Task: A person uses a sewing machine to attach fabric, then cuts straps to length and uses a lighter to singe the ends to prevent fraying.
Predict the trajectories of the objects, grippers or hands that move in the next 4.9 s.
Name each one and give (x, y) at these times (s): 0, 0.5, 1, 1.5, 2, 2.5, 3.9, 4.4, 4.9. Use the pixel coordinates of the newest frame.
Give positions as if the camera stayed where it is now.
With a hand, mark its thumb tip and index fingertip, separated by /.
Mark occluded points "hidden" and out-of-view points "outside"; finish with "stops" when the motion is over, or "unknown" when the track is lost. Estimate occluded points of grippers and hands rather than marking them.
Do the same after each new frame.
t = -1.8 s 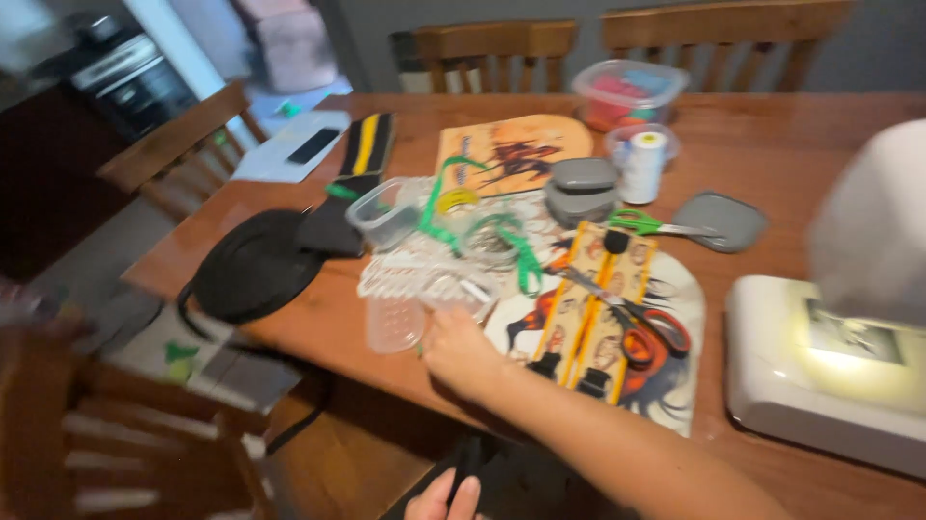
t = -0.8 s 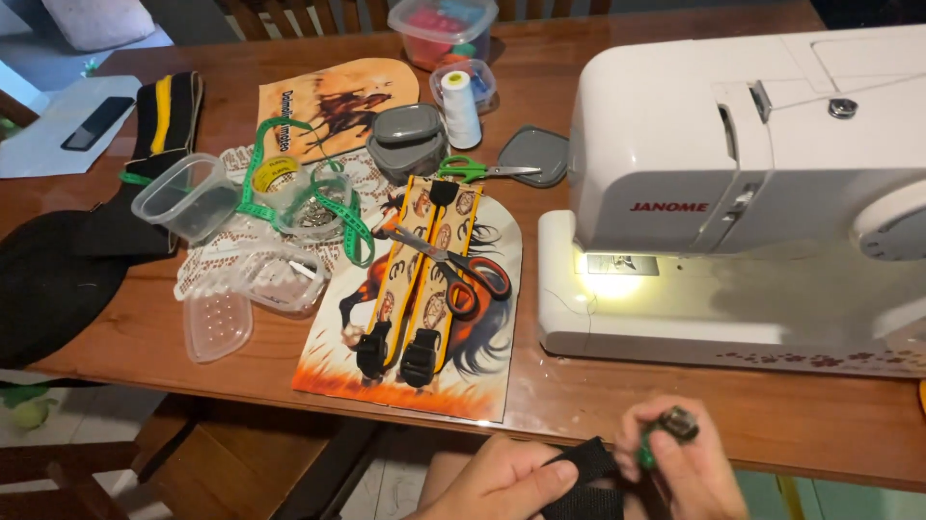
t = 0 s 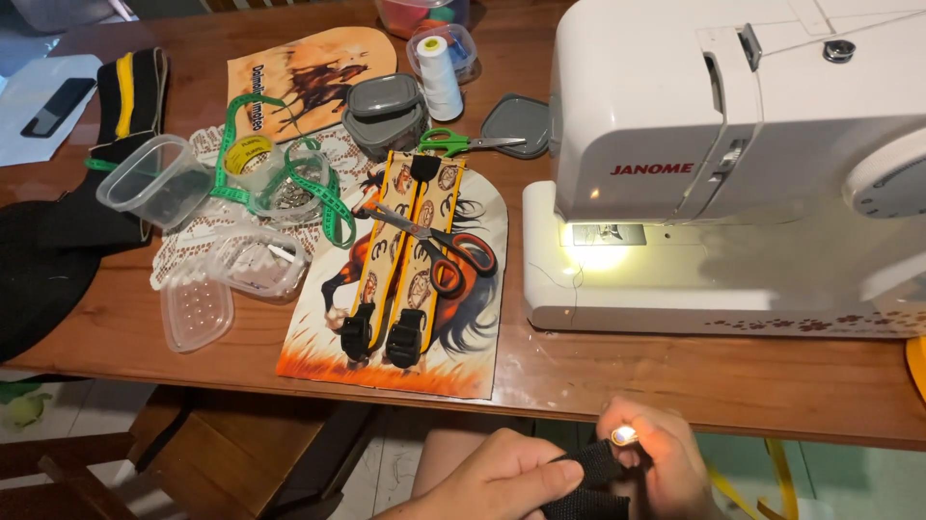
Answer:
green and yellow lighter: (625, 442) (619, 444) (617, 450) (620, 452) (619, 458) (618, 453) (476, 458) (527, 504) (557, 458)
black webbing strap piece: (586, 471) (586, 466) (575, 452) (565, 437) (566, 437) (569, 439) (328, 412) (517, 402) (485, 387)
black webbing strap piece: (587, 504) (589, 500) (583, 486) (581, 469) (582, 470) (584, 474) (328, 412) (510, 415) (484, 403)
left hand: (580, 468)/(537, 502) (578, 462)/(545, 499) (571, 452)/(545, 493) (557, 436)/(532, 479) (557, 438)/(523, 474) (562, 442)/(527, 474) (220, 407)/(216, 463) (335, 439)/(411, 402) (490, 386)/(510, 393)
right hand: (628, 423)/(619, 461) (624, 423)/(614, 462) (625, 426)/(613, 466) (624, 429)/(614, 468) (625, 439)/(615, 476) (627, 435)/(604, 465) (450, 495)/(445, 473) (554, 402)/(515, 397) (537, 407)/(522, 397)

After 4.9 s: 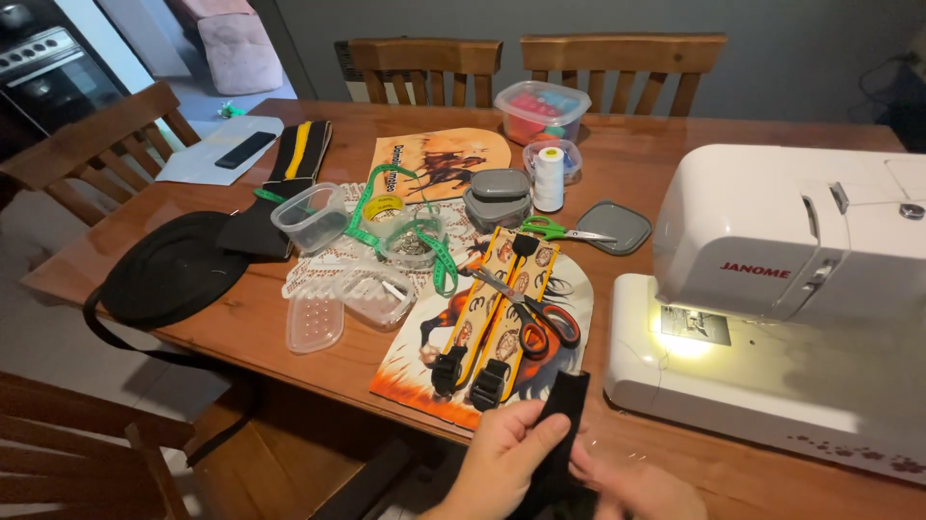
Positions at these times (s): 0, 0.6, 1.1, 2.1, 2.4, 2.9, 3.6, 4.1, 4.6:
green and yellow lighter: (625, 500) (647, 482) (654, 486) (651, 494) (646, 490) (645, 506) (638, 514) stops
black webbing strap piece: (557, 433) (579, 420) (600, 479) (613, 504) (614, 505) (609, 494) (600, 478) stops
black webbing strap piece: (554, 448) (597, 439) (608, 510) outside outside outside (607, 512) (599, 500) (603, 505)
left hand: (571, 424)/(584, 438) (564, 422)/(549, 462) (582, 475)/(544, 504) (593, 498)/(540, 511) (593, 499)/(543, 515) (589, 488)/(549, 512) (583, 476)/(549, 504) (577, 463)/(538, 494) (581, 469)/(543, 498)
right hand: (599, 470)/(585, 457) (591, 462)/(606, 457) (660, 464)/(638, 495) (638, 486)/(636, 510) (638, 476)/(631, 515) (649, 487)/(617, 519) (635, 492)/(619, 513) (636, 497)/outside (635, 509)/(614, 519)

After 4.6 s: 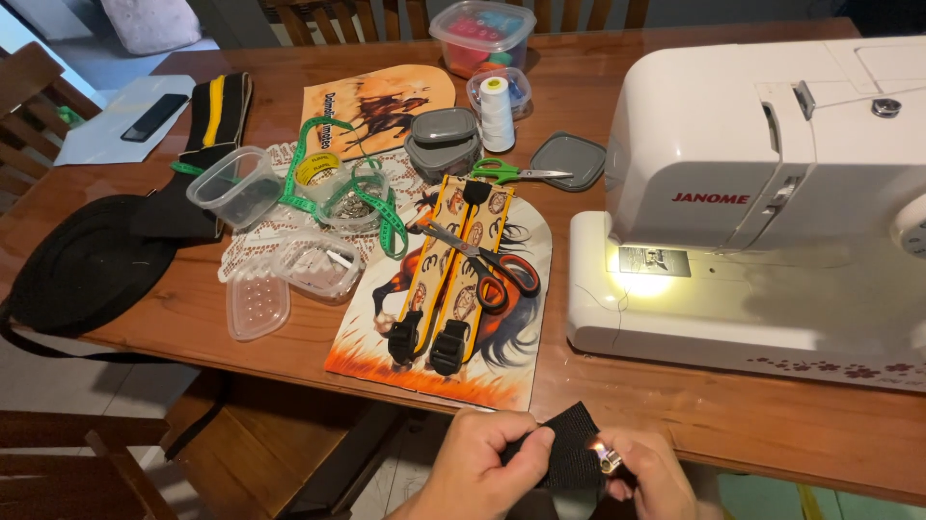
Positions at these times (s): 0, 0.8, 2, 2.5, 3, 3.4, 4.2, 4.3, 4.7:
green and yellow lighter: (613, 464) (597, 426) (559, 200) stops
black webbing strap piece: (567, 433) (515, 412) (415, 396) (438, 402) (456, 406) (428, 398) (490, 459) (496, 463) (456, 406)
black webbing strap piece: (574, 468) (531, 454) (402, 404) (432, 408) (454, 411) (422, 405) (485, 462) (492, 466) (450, 408)
red and black scissors: (488, 263) (488, 263) (467, 254) (430, 211) (417, 200) stops
yellow patterned straps with buckles: (451, 273) (451, 273) (451, 273) (451, 273) (441, 278) (434, 237) (450, 270) stops
left hand: (550, 433)/(512, 468) (491, 415)/(460, 456) (387, 400)/(399, 373) unknown
right hand: (611, 455)/(591, 466) (601, 403)/(573, 428) (471, 278)/(477, 247) (416, 180)/(429, 178) (454, 323)/(390, 303) (419, 189)/(437, 174) (484, 471)/(476, 445) (492, 470)/(490, 456) (571, 405)/(574, 396)

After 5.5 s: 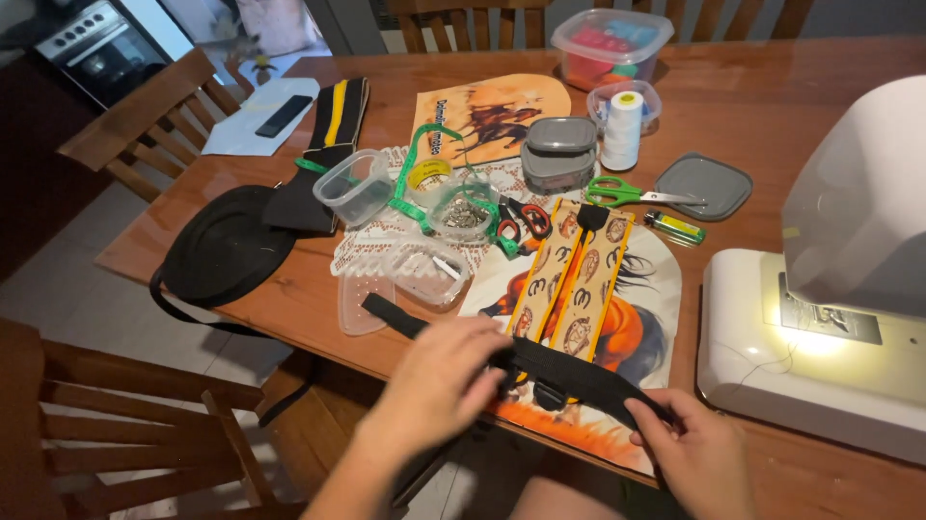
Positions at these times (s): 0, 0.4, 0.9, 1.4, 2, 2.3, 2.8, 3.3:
black webbing strap piece: (528, 357) (469, 369) (509, 389) (497, 348) (483, 341) stops
black webbing strap piece: (550, 365) (553, 400) (552, 401) (581, 373) (516, 321) (336, 222) (266, 141) (359, 238)
yellow patterned straps with buckles: (570, 292) (576, 286) (579, 255) (584, 265) (578, 283) stops
left hand: (495, 372)/(503, 335) (596, 351)/(554, 282) (556, 302)/(568, 243) (576, 317)/(587, 293) (496, 274)/(505, 271) (283, 141)/(290, 142) (214, 127)/(227, 122) (544, 346)/(554, 335)
right hand: (632, 409)/(636, 409) (617, 444)/(608, 423) (619, 440)/(611, 422) (627, 393)/(630, 384) (617, 414)/(615, 396) (617, 424)/(616, 408) (622, 422)/(618, 408) (601, 463)/(614, 436)

